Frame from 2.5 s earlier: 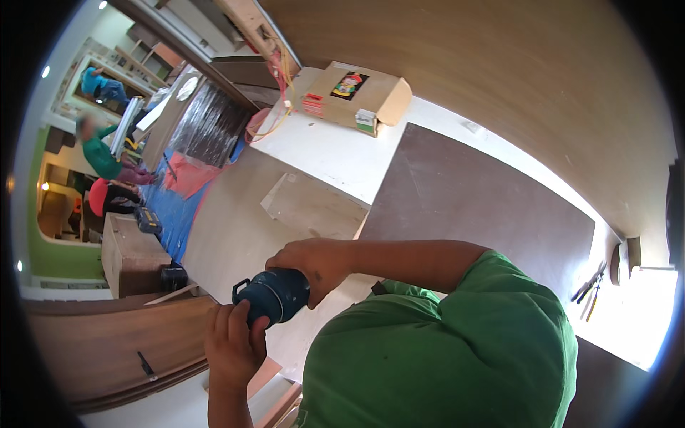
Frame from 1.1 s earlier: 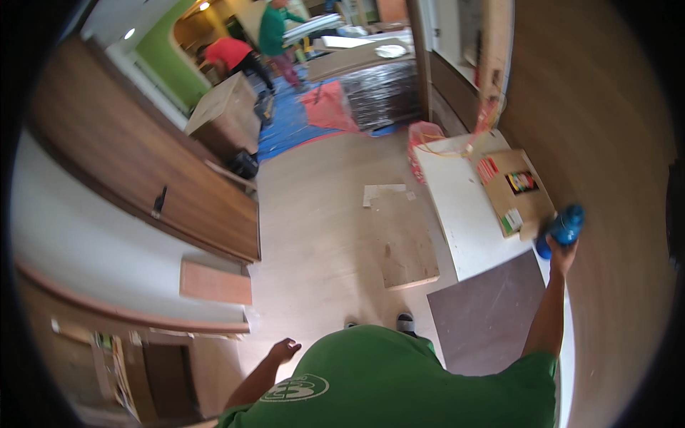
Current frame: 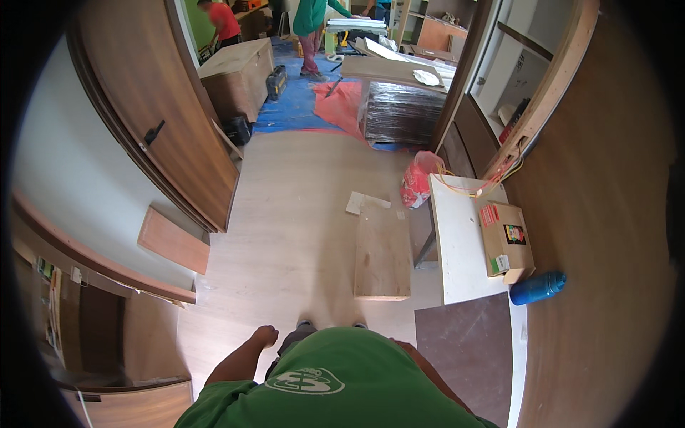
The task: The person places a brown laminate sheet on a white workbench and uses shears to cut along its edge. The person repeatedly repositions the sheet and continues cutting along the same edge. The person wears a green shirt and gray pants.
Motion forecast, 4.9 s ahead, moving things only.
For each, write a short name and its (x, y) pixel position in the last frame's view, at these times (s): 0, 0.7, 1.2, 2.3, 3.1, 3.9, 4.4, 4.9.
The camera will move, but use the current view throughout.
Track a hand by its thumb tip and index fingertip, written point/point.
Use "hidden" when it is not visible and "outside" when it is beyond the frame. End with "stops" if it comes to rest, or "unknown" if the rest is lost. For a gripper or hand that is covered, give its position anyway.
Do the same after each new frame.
left hand: (276, 342)/(275, 337) (248, 328)/(241, 341) (259, 312)/(251, 322) (250, 321)/(245, 328) (250, 320)/(245, 327) (252, 322)/(246, 328) (252, 323)/(245, 327) (251, 316)/(238, 319)
right hand: (385, 344)/(377, 342) (355, 334)/(355, 337) (346, 345)/(345, 351) (373, 371)/(379, 375) (371, 366)/(373, 376) (372, 370)/(376, 375) (372, 368)/(375, 376) (361, 378)/(362, 381)

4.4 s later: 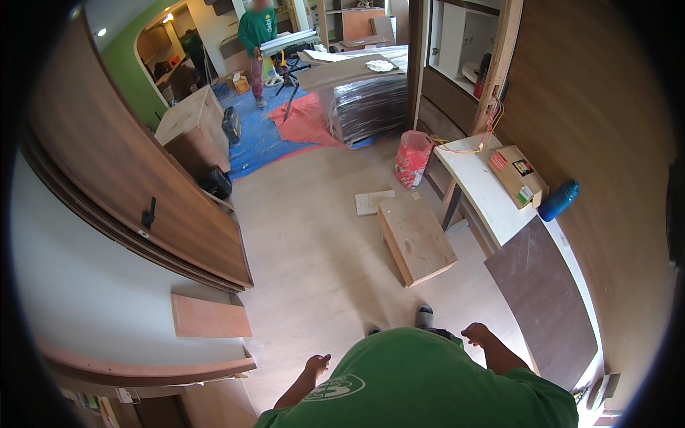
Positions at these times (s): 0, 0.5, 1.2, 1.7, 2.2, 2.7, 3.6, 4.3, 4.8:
brown laminate sheet: (543, 297) (543, 297) (543, 297) (543, 297) (543, 297) (543, 297) (543, 297) (543, 318) (571, 297)
left hand: (333, 355)/(327, 362) (328, 349)/(316, 359) (357, 328)/(349, 323) (424, 338)/(412, 338) (501, 321)/(491, 325) (474, 333)/(465, 331) (497, 345)/(499, 335) (516, 317)/(525, 312) (561, 275)/(558, 271)
right hand: (459, 335)/(465, 341) (456, 349)/(457, 350) (495, 362)/(494, 365) (563, 383)/(570, 384) (561, 396)/(567, 410) (561, 398)/(568, 410) (559, 401)/(567, 413) (565, 403)/(561, 409) (566, 404)/(564, 409)

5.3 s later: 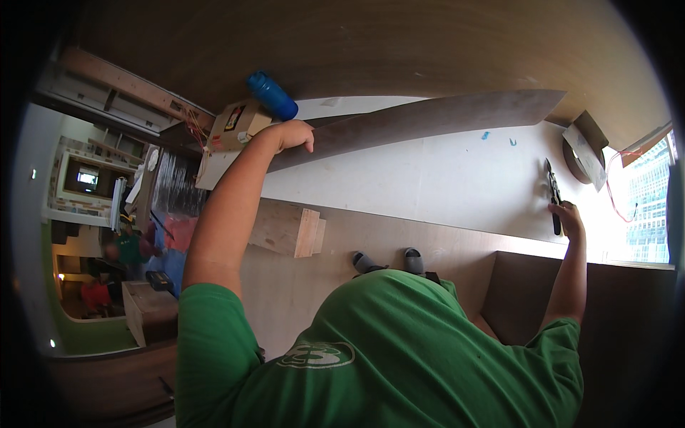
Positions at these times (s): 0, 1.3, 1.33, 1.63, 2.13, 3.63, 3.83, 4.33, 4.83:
brown laminate sheet: (401, 122) (403, 163) (401, 168) (395, 174) stops
left hand: (310, 149)/(319, 141) (321, 197)/(330, 172) (324, 208)/(331, 181) (347, 236)/(347, 205) (333, 278)/(323, 285) (342, 301)/(341, 300) (331, 322)/(335, 327) stops
right hand: (549, 207)/(553, 211) (547, 210)/(553, 214) (547, 210)/(553, 214) (548, 207)/(554, 212) (549, 208)/(555, 213) (451, 167)/(453, 167) (438, 158)/(440, 158) (436, 157)/(436, 157) (441, 155)/(444, 154)

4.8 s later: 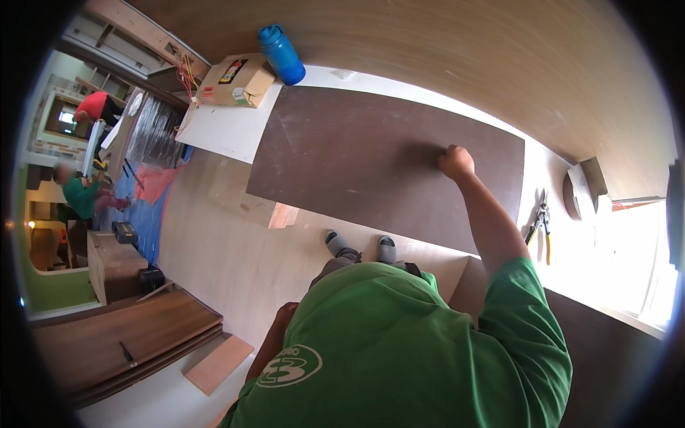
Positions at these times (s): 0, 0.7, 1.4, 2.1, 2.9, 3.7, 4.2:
brown laminate sheet: (386, 163) (386, 163) (386, 163) (386, 163) (386, 163) (400, 141) (422, 68)
yellow and black shears: (542, 220) (542, 220) (537, 223) (541, 220) (549, 216) (559, 195) (604, 211)
left hand: (302, 304)/(303, 305) (297, 286)/(291, 297) (320, 269)/(332, 271) (334, 265)/(351, 264) (322, 227)/(330, 235) (331, 136)/(332, 155) outside/(383, 10)
right hand: (445, 157)/(448, 156) (431, 241)/(427, 236) (515, 238)/(545, 235) (527, 231)/(556, 226) (548, 219)/(546, 224) (546, 217)/(533, 188) (580, 227)/(584, 180)

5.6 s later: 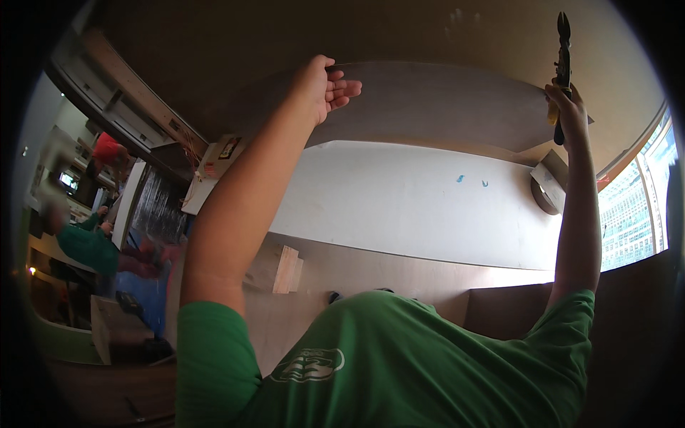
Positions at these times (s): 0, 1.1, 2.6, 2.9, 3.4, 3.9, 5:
brown laminate sheet: (401, 105) (397, 206) (395, 223) stops
yellow and black shears: (562, 75) (475, 275) (405, 310) (403, 308) (403, 300) stops
left hand: (331, 60)/(337, 75) (347, 245)/(350, 255) (382, 263)/(393, 248) stops
right hand: (547, 84)/(550, 84) (460, 292)/(465, 284) (391, 330)/(399, 329) (388, 322)/(393, 328) (390, 312)/(393, 322) stops

